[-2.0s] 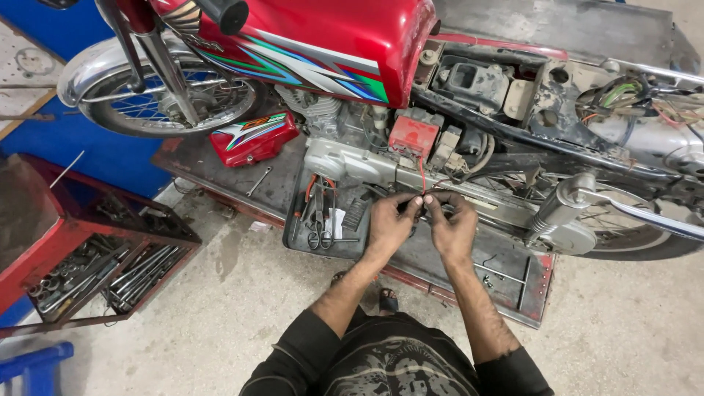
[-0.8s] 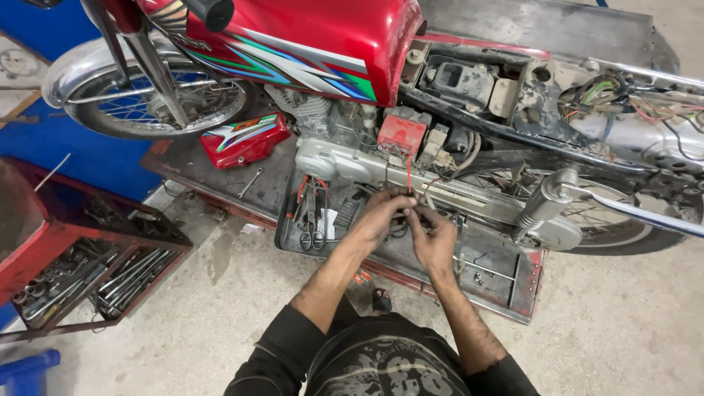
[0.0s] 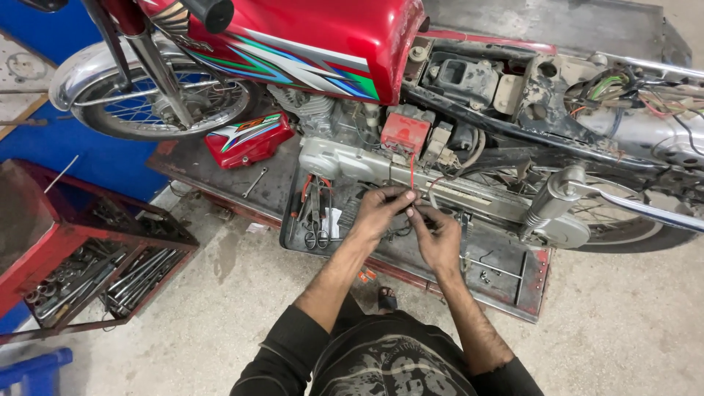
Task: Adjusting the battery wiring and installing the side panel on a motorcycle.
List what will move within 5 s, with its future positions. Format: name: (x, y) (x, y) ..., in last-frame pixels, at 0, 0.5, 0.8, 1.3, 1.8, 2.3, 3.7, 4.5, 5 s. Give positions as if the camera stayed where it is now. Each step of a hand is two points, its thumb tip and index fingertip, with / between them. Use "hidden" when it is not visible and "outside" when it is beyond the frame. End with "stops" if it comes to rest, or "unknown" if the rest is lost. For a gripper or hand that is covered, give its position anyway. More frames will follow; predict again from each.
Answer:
red battery wire: (412, 180) (415, 185) (413, 180) (406, 183) (403, 184) (399, 183) (397, 173) (404, 173) (407, 162)
left hand: (415, 194)/(414, 194) (403, 179)/(417, 194) (425, 187)/(425, 194) (410, 197)/(407, 193) (405, 198)/(409, 190) (402, 201)/(404, 189) (400, 192)/(398, 182) (419, 197)/(418, 184) (425, 177)/(415, 169)
right hand: (409, 210)/(406, 212) (416, 212)/(410, 214) (412, 212)/(416, 212) (413, 218)/(419, 210) (434, 216)/(435, 209) (431, 205)/(441, 194) (427, 172)/(425, 168) (434, 172)/(438, 168) (434, 175)/(440, 165)

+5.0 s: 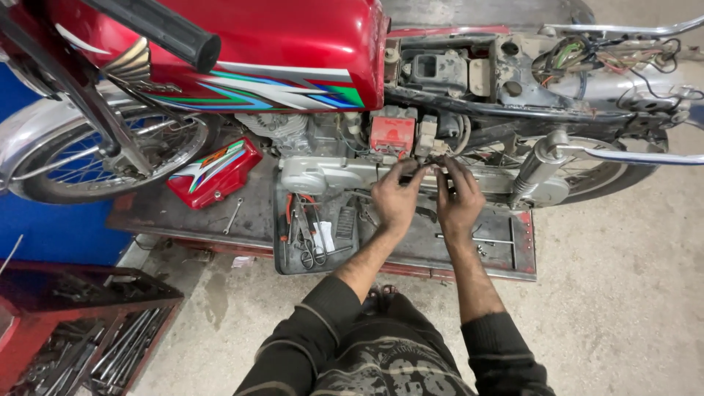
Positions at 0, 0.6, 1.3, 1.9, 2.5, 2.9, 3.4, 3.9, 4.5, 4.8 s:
left hand: (430, 171)/(419, 166) (422, 166)/(418, 159) (418, 157)/(406, 165) (416, 168)/(404, 173) (416, 163)/(404, 167) (414, 157)/(405, 165) (415, 158)/(401, 170) (414, 163)/(402, 171) (404, 180)/(395, 184) (381, 192)/(384, 192)
right hand: (439, 168)/(443, 157) (449, 155)/(446, 158) (434, 160)/(429, 168) (436, 178)/(445, 159) (442, 166)/(449, 148) (438, 157)/(437, 156) (431, 164)/(427, 164) (426, 179)/(435, 159) (423, 193)/(427, 171) (381, 232)/(370, 201)

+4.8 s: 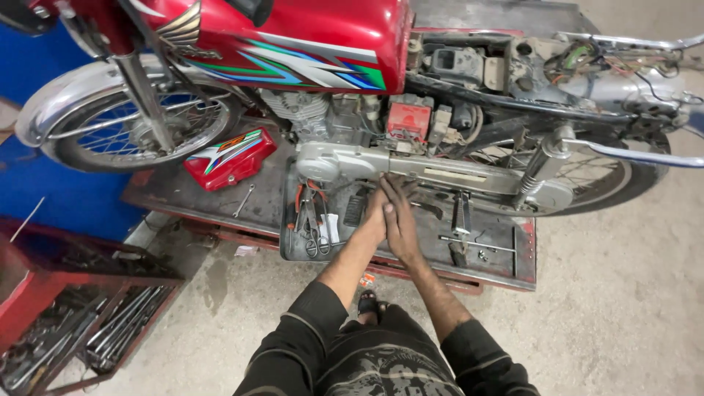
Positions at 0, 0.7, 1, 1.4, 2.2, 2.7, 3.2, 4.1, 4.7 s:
red motorcycle side panel with decals: (230, 158) (230, 158) (230, 158) (230, 158) (230, 158) (228, 151) (202, 174) (290, 199) (410, 177)
left hand: (391, 173)/(393, 176) (334, 209)/(333, 207) (283, 223)/(284, 223) (198, 213)/(201, 214) (202, 182)/(203, 184) (206, 167)/(202, 175) (172, 206)/(168, 196) (235, 204)/(227, 175) (345, 183)/(324, 158)
right hand: (389, 204)/(380, 177) (351, 211)/(354, 199) (305, 216)/(307, 209) (233, 197)/(240, 194) (223, 159)/(234, 163) (253, 152)/(266, 157) (220, 190)/(238, 175) (339, 229)/(358, 220) (475, 202)/(478, 196)

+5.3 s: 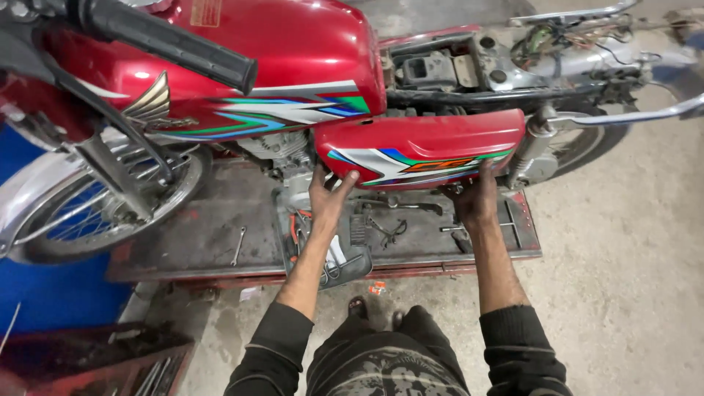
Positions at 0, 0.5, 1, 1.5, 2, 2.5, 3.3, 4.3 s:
red motorcycle side panel with decals: (418, 151) (421, 152) (420, 147) (421, 145) (434, 146) (422, 148) (420, 150) (423, 141)
left hand: (356, 171)/(324, 156) (353, 158)/(323, 155) (350, 140)/(318, 139) (347, 125)/(316, 135) (359, 128)/(324, 139) (352, 129)/(319, 141) (354, 144)/(316, 133) (357, 146)/(315, 126)
right hand: (493, 153)/(480, 149) (481, 156)/(480, 149) (477, 152)/(474, 145) (477, 152)/(477, 146) (498, 154)/(497, 144) (486, 155)/(485, 147) (446, 158)/(462, 153) (447, 154)/(459, 151)

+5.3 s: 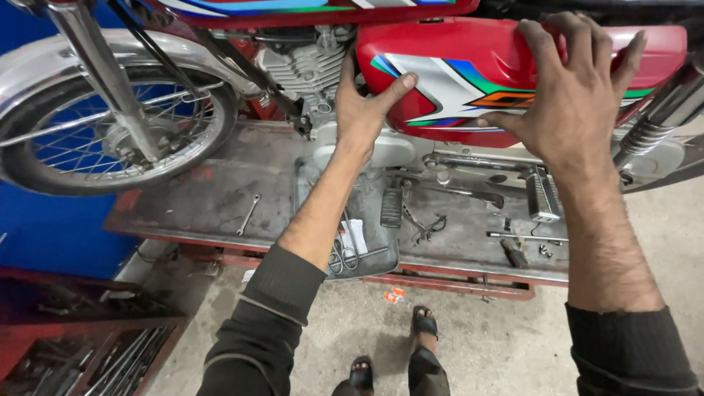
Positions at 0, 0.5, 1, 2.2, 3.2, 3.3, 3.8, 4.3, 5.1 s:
red motorcycle side panel with decals: (512, 81) (503, 91) (507, 85) (519, 55) (525, 51) (521, 50) (520, 47) (545, 58) (528, 65)
left hand: (409, 78)/(364, 41) (407, 83)/(367, 47) (404, 70)/(373, 39) (354, 30)/(346, 38) (359, 11)/(352, 31) (361, 13)/(353, 32) (359, 22)/(353, 38) (377, 22)/(370, 35) (361, 31)/(360, 35)
right hand: (481, 124)/(530, 25) (483, 123)/(531, 30) (479, 112)/(525, 20) (527, 82)/outside (616, 35)/outside (616, 38)/outside (587, 46)/(673, 7) (476, 40)/outside (684, 43)/(695, 56)

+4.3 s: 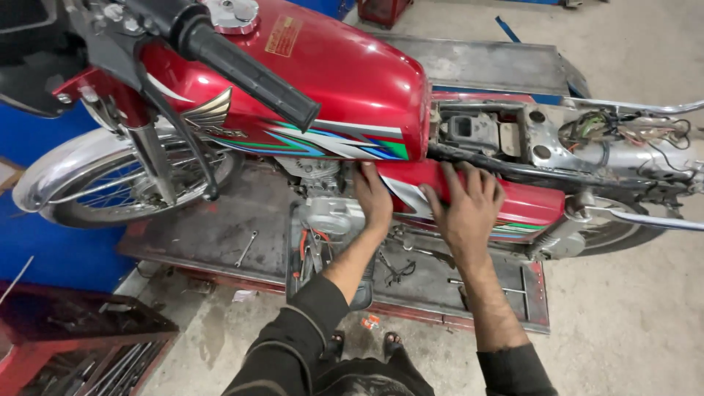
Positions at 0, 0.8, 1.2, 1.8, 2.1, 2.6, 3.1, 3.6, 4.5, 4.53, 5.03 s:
red motorcycle side panel with decals: (464, 200) (457, 198) (459, 199) (455, 196) (453, 198) (451, 196) (445, 190) (439, 196) stops
left hand: (360, 156)/(356, 153) (349, 157)/(349, 151) (353, 155)/(351, 150) (356, 149)/(346, 149) (363, 147)/(346, 152) (348, 149)/(348, 147) (376, 161)/(347, 151) (388, 158)/(346, 150) (379, 162)/(347, 156) (379, 162)/(347, 156) (380, 169)/(352, 162)
right hand: (420, 187)/(438, 165) (540, 209)/(555, 209) (541, 208)/(557, 210) (528, 208)/(551, 206) (527, 206)/(552, 203) (523, 202)/(553, 202) (496, 197)/(541, 199) (412, 207)/(438, 160) (414, 210)/(432, 162) stops

